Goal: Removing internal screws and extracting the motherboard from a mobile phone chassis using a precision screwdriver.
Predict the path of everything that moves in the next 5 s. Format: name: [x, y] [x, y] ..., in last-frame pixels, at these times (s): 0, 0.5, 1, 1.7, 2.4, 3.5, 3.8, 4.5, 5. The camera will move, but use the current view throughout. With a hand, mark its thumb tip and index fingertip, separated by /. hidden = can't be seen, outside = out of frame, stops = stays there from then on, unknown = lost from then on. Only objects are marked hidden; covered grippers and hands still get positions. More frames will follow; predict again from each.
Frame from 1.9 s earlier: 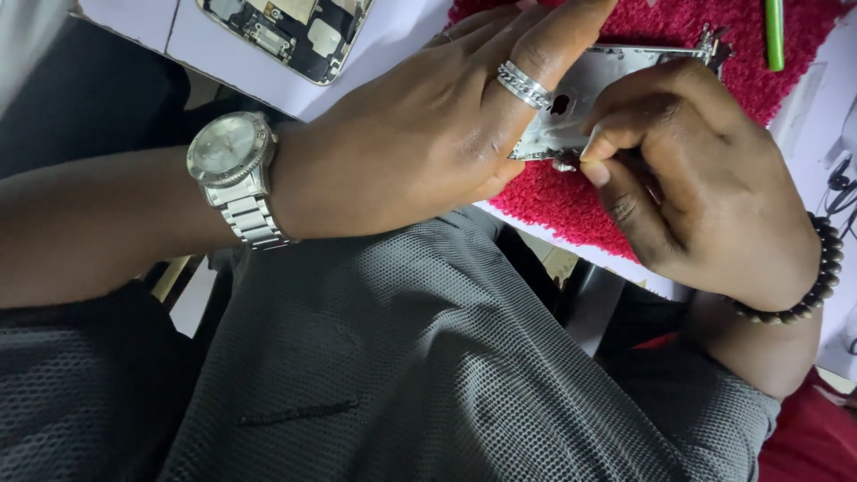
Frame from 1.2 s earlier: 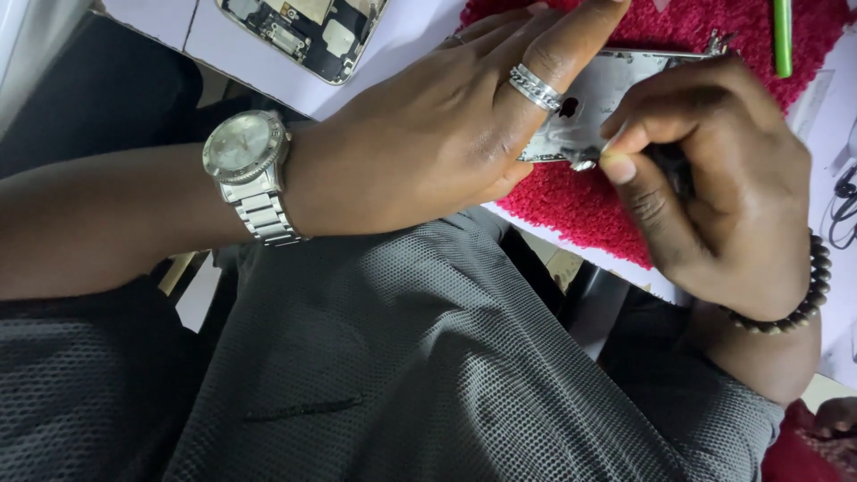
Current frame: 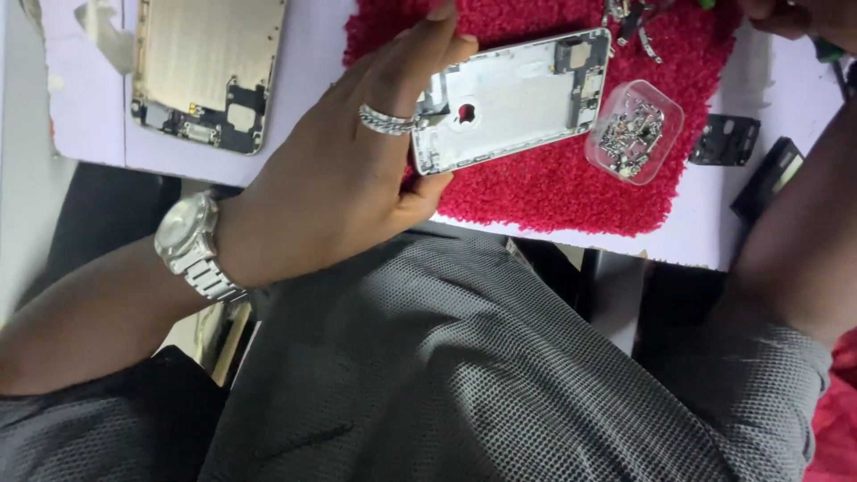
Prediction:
silver phone chassis: [512, 102] [514, 102] [521, 102] [526, 98] [495, 99] [502, 88] [464, 72] [445, 64] [440, 68]
green precision screwdriver: hidden hidden hidden hidden hidden [666, 163] [625, 223] [498, 228] [483, 232]
left hand: [446, 167]/[446, 27] [446, 166]/[450, 29] [426, 144]/[482, 74] [404, 123]/[451, 29] [471, 183]/[421, 58] [436, 176]/[434, 79] [453, 154]/[368, 51] [436, 135]/[374, 12] [430, 133]/[370, 22]

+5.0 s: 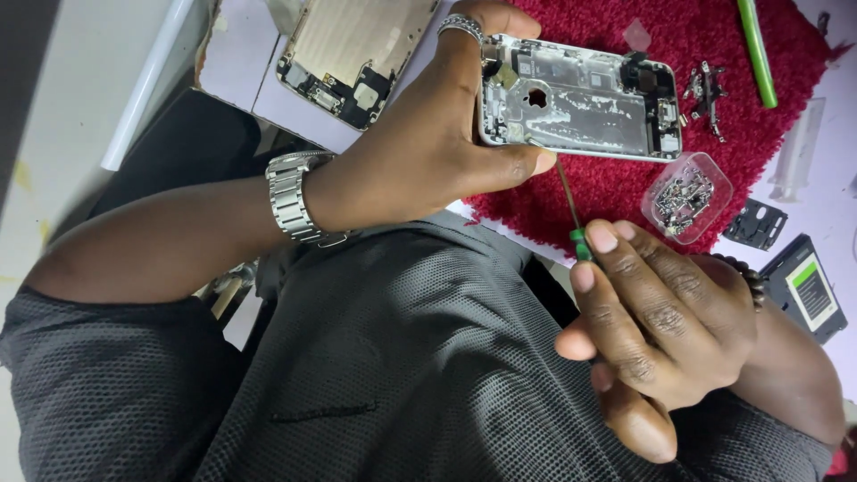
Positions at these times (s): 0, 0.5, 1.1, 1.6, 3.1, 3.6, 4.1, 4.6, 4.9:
silver phone chassis: [580, 98] [582, 109] [576, 83] [587, 94] [594, 87] [604, 102] [598, 116] [588, 140] [597, 121]
green precision screwdriver: [583, 249] [572, 251] [601, 275] [650, 275] [593, 310] [558, 253] [537, 255] [539, 226] [553, 197]
left hand: [550, 151]/[529, 44] [546, 153]/[530, 49] [535, 148]/[532, 21] [535, 169]/[519, 31] [547, 161]/[528, 27] [581, 207]/[574, 87] [553, 181]/[576, 71] [526, 212]/[555, 102] [508, 202]/[582, 68]
right hand: [556, 343]/[583, 278] [548, 344]/[577, 286] [530, 235]/[555, 199] [579, 235]/[600, 230] [537, 252]/[573, 244] [542, 189]/[563, 140] [549, 189]/[538, 174] [559, 194]/[555, 189] [577, 174]/[564, 173]

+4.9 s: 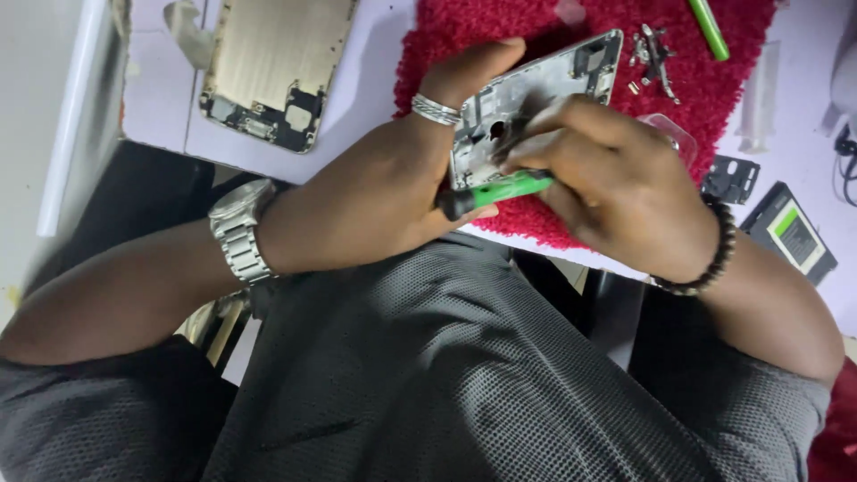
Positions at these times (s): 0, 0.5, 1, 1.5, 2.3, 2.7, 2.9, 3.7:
silver phone chassis: [536, 107] [513, 55] [541, 75] [597, 58] [562, 46] [560, 58] [564, 78] [569, 88]
green precision screwdriver: [509, 189] [711, 26] [727, 31] [767, 104] [727, 71] [699, 97] [688, 132] [708, 131]
left hand: [465, 201]/[507, 56] [477, 130]/[458, 4] [476, 140]/[484, 32] [457, 105]/[476, 66] [446, 85]/[450, 90] [440, 79]/[459, 57] [436, 78]/[473, 55] [447, 93]/[470, 65]
right hand: [530, 162]/[514, 164] [669, 47]/[675, 18] [655, 50]/[687, 7] [671, 87]/[715, 78] [647, 71]/[699, 49] [651, 85]/[656, 72] [641, 145]/[620, 94] [654, 90]/[628, 88]

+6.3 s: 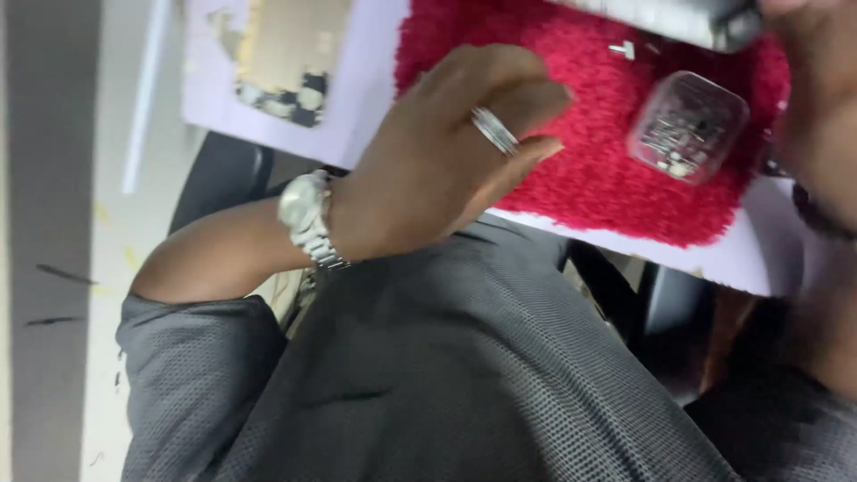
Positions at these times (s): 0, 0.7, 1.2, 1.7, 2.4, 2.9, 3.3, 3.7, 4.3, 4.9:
silver phone chassis: [669, 16] [572, 59] [562, 31] [547, 55] [535, 54] [534, 50] [535, 57] [540, 50] [543, 89] [545, 107]
green precision screwdriver: hidden [770, 39] outside [703, 49] [697, 24] [707, 46] [707, 13] [732, 24] [673, 165] [665, 160]
left hand: [562, 137]/[556, 103] [489, 103]/[478, 34] [510, 106]/outside [480, 93]/outside [473, 84]/outside [437, 62]/outside [435, 61]/[455, 33] [442, 70]/outside [454, 111]/outside [436, 73]/[405, 0]
right hand: [773, 51]/outside [652, 45]/outside outside [648, 61]/[694, 38] [618, 64]/[644, 8] [625, 59]/[648, 21] [623, 61]/[642, 18] [637, 57]/[678, 17] [643, 119]/[669, 80] [648, 111]/[645, 98]

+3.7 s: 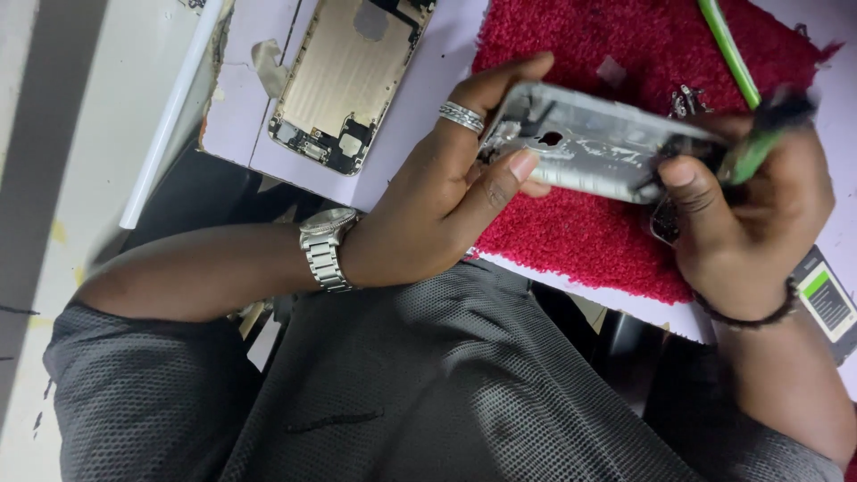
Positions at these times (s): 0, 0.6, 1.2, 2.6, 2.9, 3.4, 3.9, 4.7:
silver phone chassis: [600, 145] [597, 179] [583, 184] [548, 187] [562, 175] [544, 150] [539, 146] [535, 145]
green precision screwdriver: [754, 150] [692, 255] [689, 252] [745, 213] [708, 206] [686, 228] [667, 244] [612, 259]
left hand: [528, 161]/[541, 73] [511, 184]/[547, 89] [529, 168]/[522, 107] [507, 196]/[521, 158] [500, 187]/[514, 147] [496, 157]/[513, 120] [493, 148]/[507, 111] [486, 144]/[504, 113]
right hand: [672, 159]/[704, 129] [671, 212]/[694, 182] [681, 209]/[673, 194] [771, 237]/[755, 200] [689, 212]/[665, 224] [638, 221]/[648, 206] [618, 236]/[634, 228] [597, 343]/[698, 342]

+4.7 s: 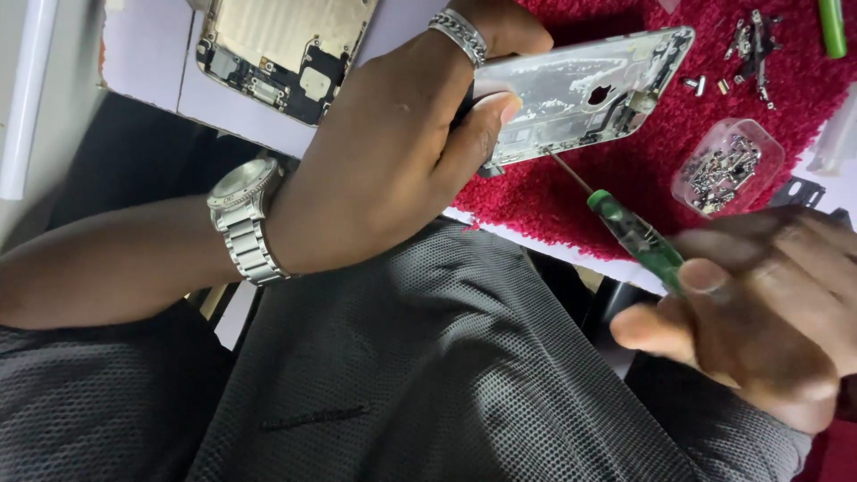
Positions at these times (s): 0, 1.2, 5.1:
silver phone chassis: [573, 98] [574, 93] [669, 129]
green precision screwdriver: [645, 244] [693, 225] [757, 197]
left hand: [506, 95]/[532, 47] [511, 88]/[536, 36] [551, 116]/[652, 108]
right hand: [622, 349]/[735, 345] [675, 279]/[749, 248] [815, 199]/[793, 192]

